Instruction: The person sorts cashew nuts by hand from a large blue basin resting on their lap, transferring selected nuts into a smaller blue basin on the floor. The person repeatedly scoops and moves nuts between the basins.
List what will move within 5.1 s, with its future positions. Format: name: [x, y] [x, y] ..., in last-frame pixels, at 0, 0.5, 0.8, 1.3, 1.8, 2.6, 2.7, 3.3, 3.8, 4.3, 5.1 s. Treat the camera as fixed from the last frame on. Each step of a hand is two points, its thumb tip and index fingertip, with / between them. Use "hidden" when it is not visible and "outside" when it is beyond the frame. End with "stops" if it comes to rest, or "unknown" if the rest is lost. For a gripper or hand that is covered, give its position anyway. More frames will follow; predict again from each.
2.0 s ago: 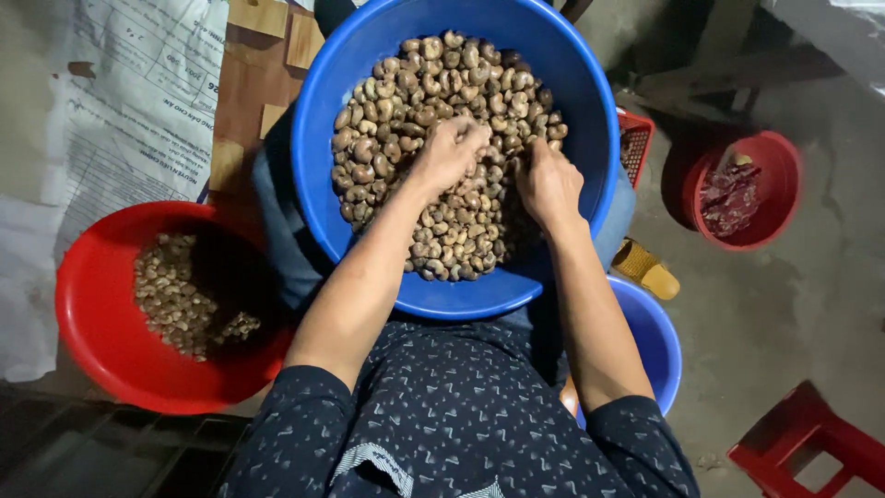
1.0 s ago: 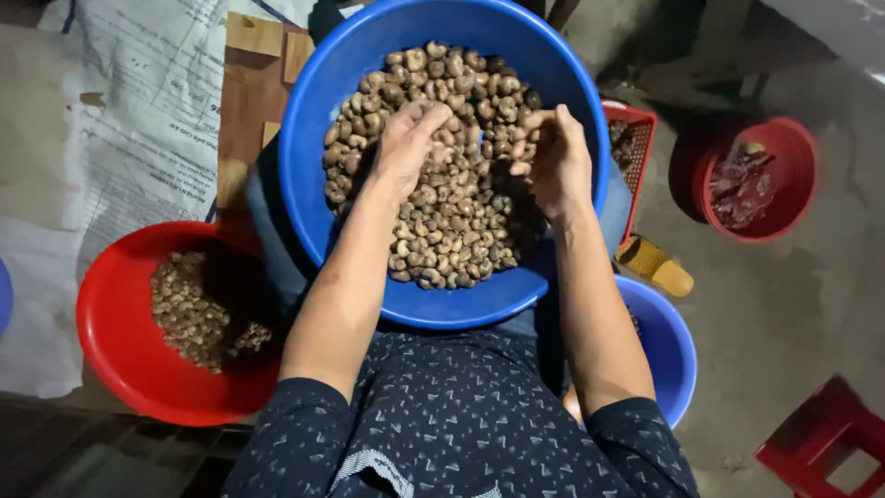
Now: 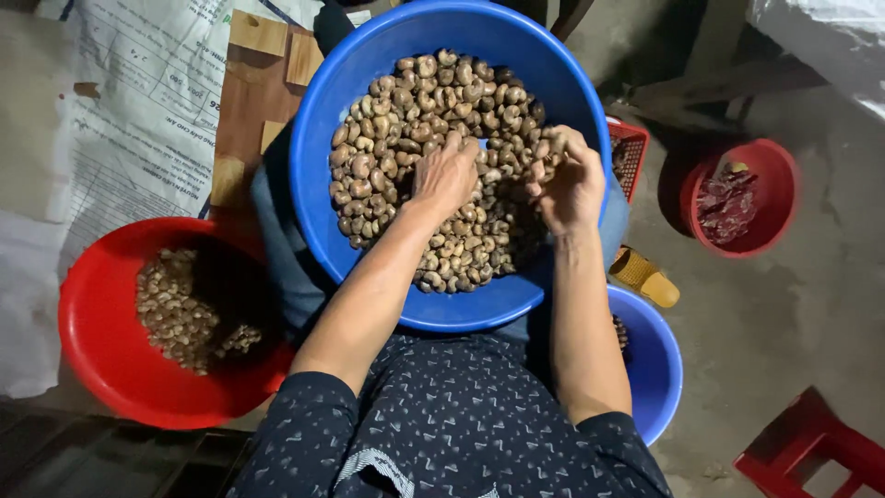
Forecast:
handful of cashew nuts: [548, 163] [545, 167] [543, 169] [540, 172] [547, 185] [563, 171] [577, 180] [591, 182] [564, 180] [558, 167] [549, 146]
left hand: [475, 170]/[476, 158] [476, 161]/[475, 154] [476, 154]/[474, 144] [482, 147]/[485, 143] [491, 186]/[488, 183] [475, 126]/[479, 140] [487, 137]/[488, 150] [529, 155]/[531, 144] [517, 148]/[506, 148] [466, 106]/[476, 111] [464, 164]/[457, 149]
right hand: [572, 140]/[553, 135] [533, 138]/[532, 142] [503, 151]/[518, 146] [546, 136]/[539, 142] [559, 154]/[548, 173] [589, 144]/[562, 158] [612, 152]/[586, 160] [615, 150]/[597, 147] [579, 149]/[570, 148] [500, 160]/[504, 154] [559, 107]/[548, 120]

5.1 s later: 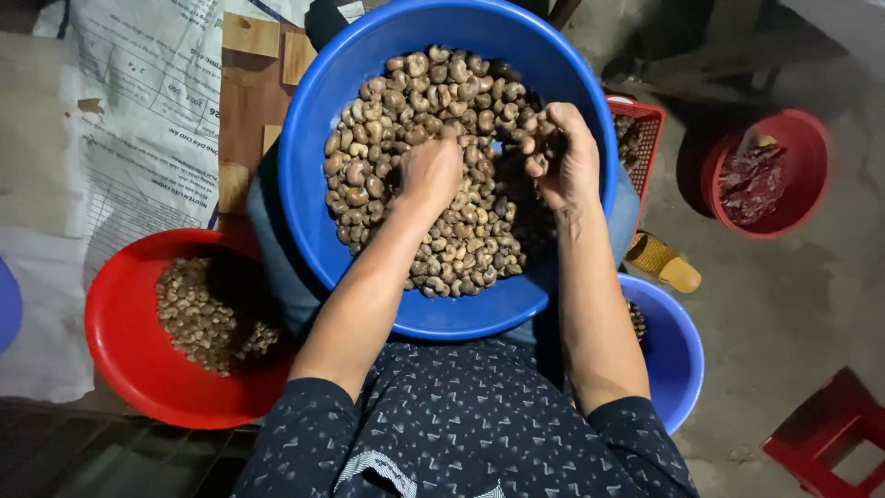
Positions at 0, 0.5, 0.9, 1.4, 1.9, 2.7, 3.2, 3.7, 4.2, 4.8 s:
handful of cashew nuts: [545, 145] [536, 153] [544, 143] [557, 128] [532, 125] [497, 170] [472, 201] [542, 202] [644, 347] hidden
left hand: [459, 164]/[452, 147] [473, 161]/[474, 158] [475, 169]/[471, 168] [476, 118]/[475, 97] [488, 136]/[484, 119] [433, 127]/[438, 130] [494, 192]/[493, 186] [454, 181]/[449, 145] [491, 197]/[491, 192] [533, 235]/[536, 210]
right hand: [553, 103]/[542, 117] [538, 109]/[540, 115] [504, 125]/[513, 115] [578, 89]/[559, 98] [515, 115]/[517, 104] [504, 124]/[507, 125] [475, 150]/[458, 165] [575, 165]/[538, 193] [674, 327]/[649, 321] [648, 316]/[667, 311]

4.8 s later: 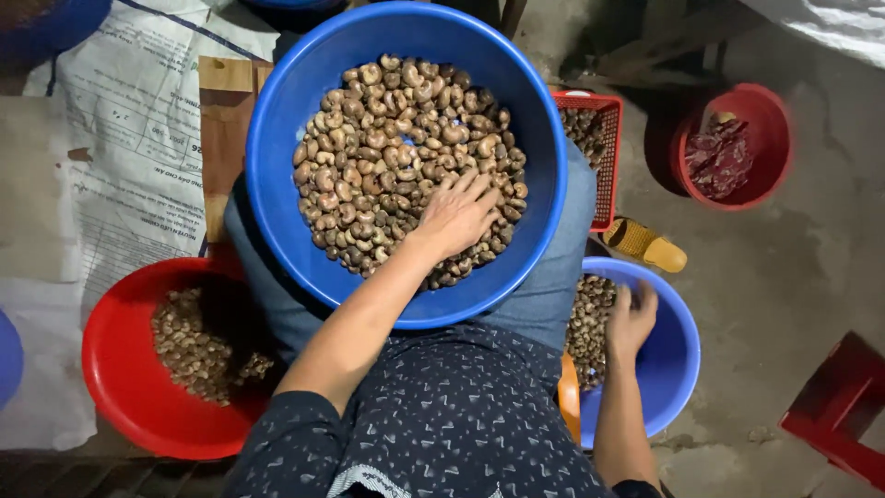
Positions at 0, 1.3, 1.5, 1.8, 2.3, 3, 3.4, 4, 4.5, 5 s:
handful of cashew nuts: hidden hidden hidden [512, 180] [513, 181] [516, 183] [497, 192] [506, 185] stops
left hand: [497, 216]/[498, 193] [398, 180]/[407, 179] [411, 188]/[415, 186] [415, 187]/[415, 181] [405, 160]/[414, 150] [430, 214]/[441, 200] [431, 213]/[437, 207] [421, 184]/[430, 184] [445, 211]/[446, 201] [404, 153]/[422, 153]
right hand: [624, 287]/[642, 280] [474, 188]/[481, 176] [470, 168]/[473, 157] [523, 151]/[508, 141] [452, 211]/[452, 199] [525, 154]/[511, 155] [490, 168]/[480, 168] [453, 189]/[454, 192] [522, 129]/[518, 167] [470, 199]/[478, 192]

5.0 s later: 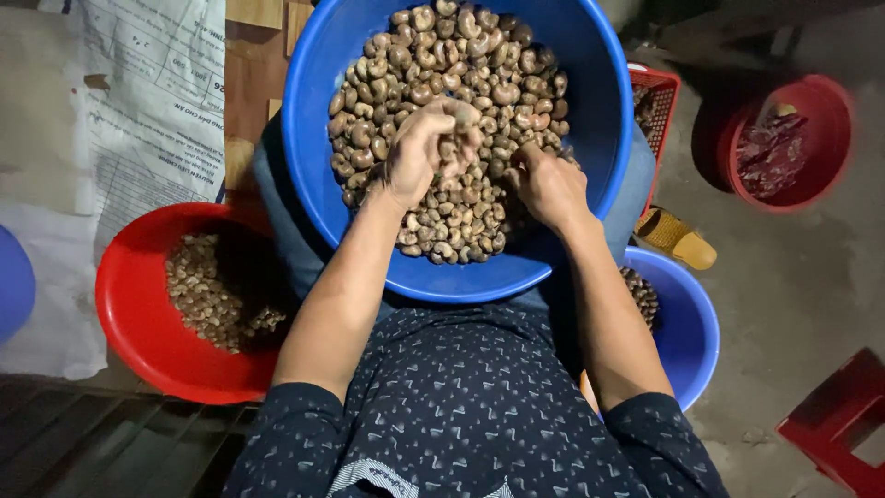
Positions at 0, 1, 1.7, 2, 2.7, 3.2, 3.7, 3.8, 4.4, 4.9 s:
handful of cashew nuts: [564, 160] [552, 164] [550, 148] [549, 140] hidden hidden [565, 148] [565, 148] [557, 161] [517, 175]
left hand: [456, 115]/[472, 117] [505, 153]/[493, 146] [485, 154]/[483, 155] [473, 167]/[483, 150] [469, 158]/[472, 147] [467, 148]/[471, 144] [480, 158]/[487, 142] [479, 156]/[485, 144] [494, 158]/[499, 152] [530, 162]/[532, 152]
right hand: [511, 173]/[520, 166] [562, 122]/[554, 144] [508, 136]/[516, 138] [573, 105]/[551, 114] [505, 138]/[505, 132] [484, 158]/[489, 143] [589, 113]/[567, 124] [592, 114]/[564, 116] [578, 109]/[557, 140] [531, 139]/[499, 154]

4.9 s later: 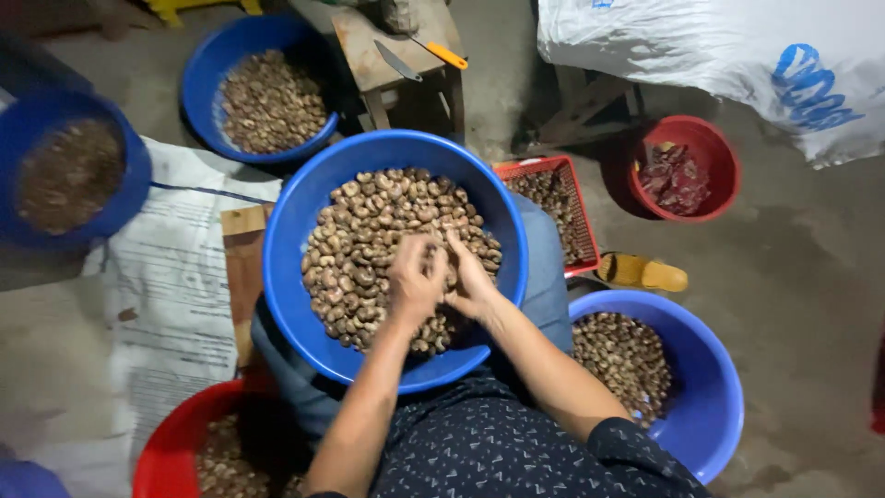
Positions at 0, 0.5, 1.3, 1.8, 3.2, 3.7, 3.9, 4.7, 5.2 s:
handful of cashew nuts: [442, 263] [455, 270] [645, 363] hidden hidden hidden hidden hidden hidden
handful of cashew nuts: hidden hidden hidden hidden hidden [509, 222] [522, 234] hidden hidden
left hand: [440, 250]/[439, 243] [457, 321]/[443, 290] [483, 349]/[466, 336] [449, 270]/[444, 252] [410, 255]/[413, 244] [449, 270]/[458, 259] [466, 269]/[471, 257] [405, 237]/[411, 229] [419, 247]/[421, 255]
right hand: [447, 235]/[431, 254] [458, 236]/[440, 253] [655, 346]/[647, 339] [639, 324]/[653, 314] [454, 240]/[450, 224] [512, 196]/[500, 203] [533, 200]/[514, 222] [452, 258]/[457, 254] [433, 260]/[445, 261]

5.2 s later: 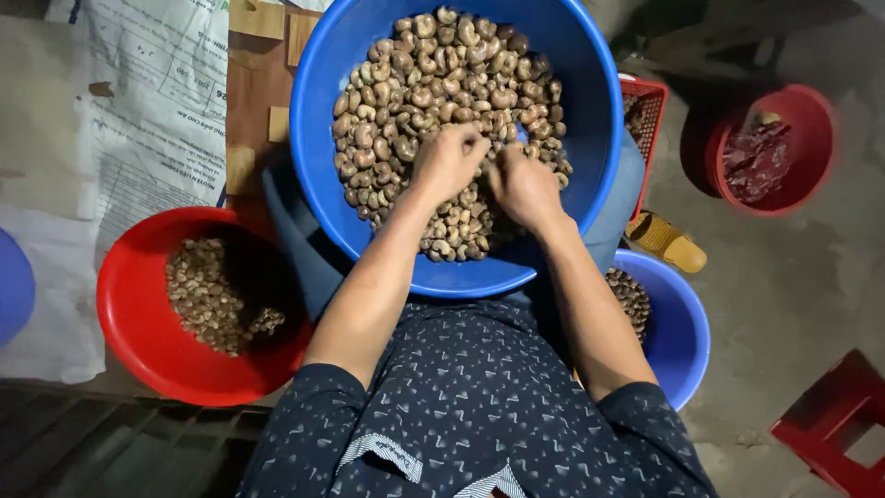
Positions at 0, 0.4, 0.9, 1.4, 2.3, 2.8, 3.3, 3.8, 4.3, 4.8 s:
handful of cashew nuts: hidden [557, 141] [554, 143] [541, 135] [553, 111] hidden hidden hidden hidden hidden
left hand: [486, 144]/[483, 154] [487, 168]/[491, 162] [486, 178]/[484, 149] [506, 137]/[494, 141] [478, 129]/[479, 139] [458, 130]/[452, 122] [459, 142]/[458, 114] [459, 127]/[462, 122] [463, 143]/[471, 130] [486, 111]/[490, 103]
right hand: [494, 166]/[506, 171] [573, 116]/[559, 123] [576, 113]/[556, 125] [552, 111]/[550, 112] [535, 98]/[542, 97] [523, 121]/[536, 109] [498, 143]/[505, 125] [487, 127]/[489, 120] [515, 94]/[516, 75] [511, 110]/[519, 113]

